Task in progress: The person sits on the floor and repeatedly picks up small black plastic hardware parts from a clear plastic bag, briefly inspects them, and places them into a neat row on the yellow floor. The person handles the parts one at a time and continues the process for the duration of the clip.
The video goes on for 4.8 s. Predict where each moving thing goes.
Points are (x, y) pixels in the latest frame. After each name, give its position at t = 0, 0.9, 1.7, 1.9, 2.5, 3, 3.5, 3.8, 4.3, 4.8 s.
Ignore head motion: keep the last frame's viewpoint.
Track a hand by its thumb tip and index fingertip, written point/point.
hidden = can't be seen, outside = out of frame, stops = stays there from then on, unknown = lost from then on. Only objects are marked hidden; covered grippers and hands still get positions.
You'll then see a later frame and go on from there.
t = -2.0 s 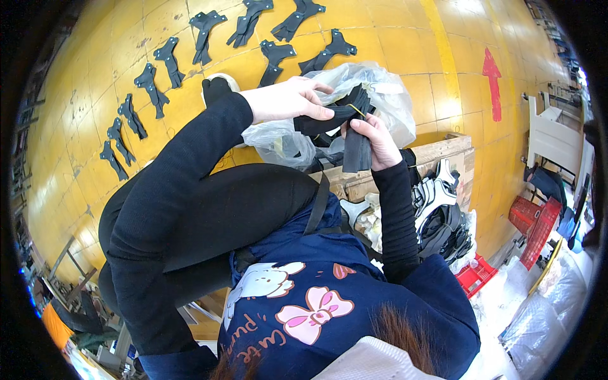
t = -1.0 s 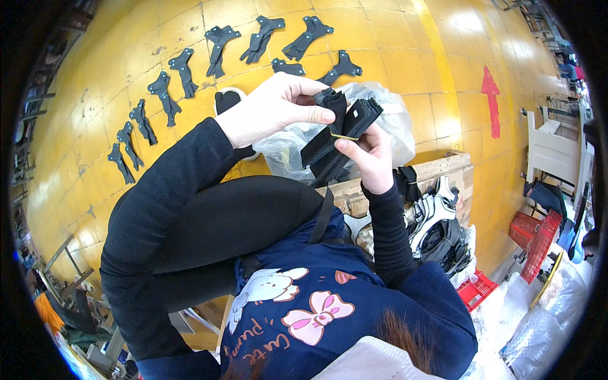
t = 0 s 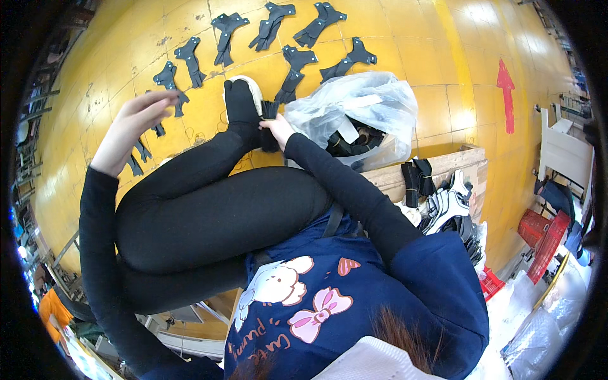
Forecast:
banded bundle of black strips: hidden (345, 142) (92, 192) (85, 205) (119, 209) (90, 231) (112, 244) (240, 91) (269, 135) (269, 135)
left hand: (164, 100)/(176, 96) (159, 141)/(170, 126) (94, 156)/(106, 97) (73, 156)/(90, 92) (115, 182)/(98, 167) (87, 171)/(91, 112) (73, 164)/(86, 142) (53, 135)/(57, 100) (78, 131)/(91, 103) (88, 128)/(101, 105)
right hand: (259, 122)/(262, 118) (342, 142)/(352, 138) (149, 144)/(142, 129) (148, 137)/(146, 127) (176, 82)/(147, 94) (142, 127)/(122, 184) (156, 128)/(127, 155) (237, 92)/(246, 95) (305, 137)/(303, 146) (331, 144)/(338, 137)

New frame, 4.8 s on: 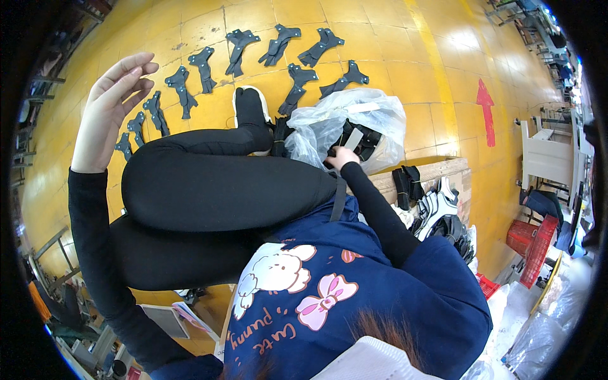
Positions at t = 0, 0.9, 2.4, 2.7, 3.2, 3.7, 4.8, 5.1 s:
banded bundle of black strips: (334, 154) (241, 70) hidden hidden hidden hidden hidden hidden
banded bundle of black strips: hidden hidden hidden hidden (328, 149) (278, 141) (276, 133) (268, 135)
left hand: (135, 70)/(150, 58) (232, 107)/(226, 70) (175, 96)/(193, 80) (189, 97)/(205, 84) (190, 100)/(205, 86) (231, 119)/(238, 88) (178, 81)/(192, 61) (175, 91)/(188, 74)
right hand: (328, 158)/(334, 153) (251, 85)/(254, 67) (339, 155)/(337, 153) (293, 160)/(294, 141) (311, 162)/(319, 148) (323, 123)/(334, 100) (277, 131)/(287, 122) (308, 133)/(307, 135)

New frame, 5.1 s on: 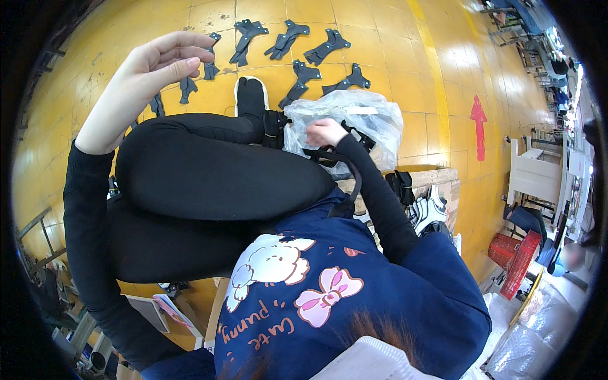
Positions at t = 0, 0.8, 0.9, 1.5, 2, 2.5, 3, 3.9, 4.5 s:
banded bundle of black strips: hidden (339, 154) (338, 149) (254, 56) (230, 53) (246, 64) (276, 124) (280, 128) (280, 128)
left hand: (197, 62)/(210, 48) (206, 70)/(220, 57) (213, 70)/(226, 56) (258, 83)/(262, 48) (250, 48)/(262, 35) (252, 68)/(261, 51) (221, 55)/(233, 47) (227, 72)/(237, 68) (228, 76)/(239, 72)
right hand: (307, 130)/(305, 132) (345, 166)/(348, 153) (345, 150)/(350, 138) (282, 74)/(298, 36) (287, 72)/(298, 36) (269, 85)/(287, 37) (267, 127)/(280, 123) (355, 159)/(356, 157) (306, 164)/(317, 148)

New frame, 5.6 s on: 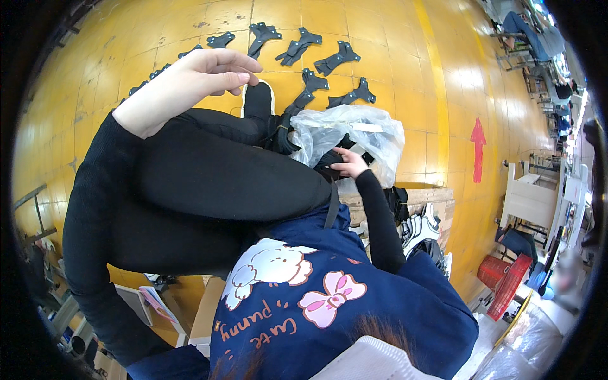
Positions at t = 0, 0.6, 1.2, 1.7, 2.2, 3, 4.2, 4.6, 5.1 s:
banded bundle of black strips: (331, 163) (281, 106) (259, 117) (284, 130) (295, 133) (295, 133) hidden hidden hidden
banded bundle of black strips: hidden hidden hidden hidden hidden (339, 146) (324, 106) (295, 135) (295, 135)
left hand: (246, 76)/(255, 72) (286, 127)/(315, 57) (268, 106)/(299, 77) (247, 86)/(267, 70) (242, 97)/(258, 84) (253, 108)/(266, 96) (284, 127)/(300, 80) (244, 143)/(252, 118) unknown
right hand: (333, 169)/(332, 151) (327, 93)/(306, 85) (310, 91)/(287, 89) (280, 149)/(295, 126) (324, 153)/(327, 149) (332, 145)/(335, 140) (293, 120)/(307, 102) (283, 108)/(286, 115) (323, 146)/(327, 146)

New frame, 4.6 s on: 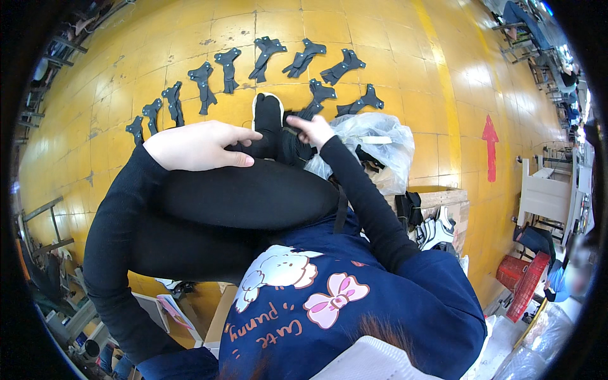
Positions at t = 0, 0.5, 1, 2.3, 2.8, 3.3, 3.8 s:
banded bundle of black strips: hidden hidden hidden (363, 167) (312, 118) (319, 106) (324, 109)
clear plastic bag: (363, 152) (362, 149) (384, 156) (374, 157) stops
right hand: (289, 120)/(293, 127) (333, 154)/(337, 154) (419, 154)/(428, 150) (347, 179)/(352, 172) (318, 125)/(314, 116) (315, 94)/(296, 99) (317, 98)/(293, 105)

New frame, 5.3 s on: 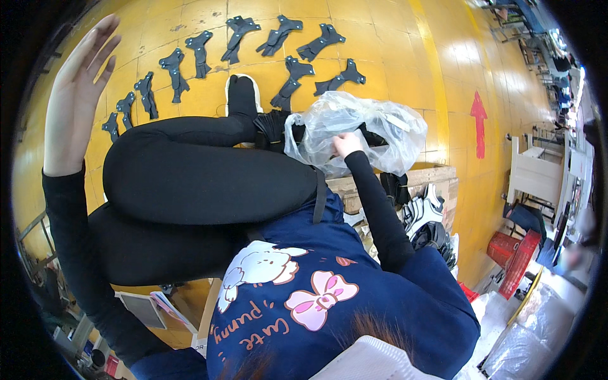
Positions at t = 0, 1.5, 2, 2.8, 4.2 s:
banded bundle of black strips: hidden (324, 108) (254, 60) (233, 65) hidden
left hand: (90, 43)/(111, 22) (228, 93)/(232, 74) (217, 61)/(243, 72) (206, 60)/(217, 29) (154, 58)/(174, 48)
right hand: (329, 143)/(331, 146) (324, 108)/(326, 96) (266, 49)/(259, 43) (249, 64)/(255, 43) (342, 138)/(341, 139)

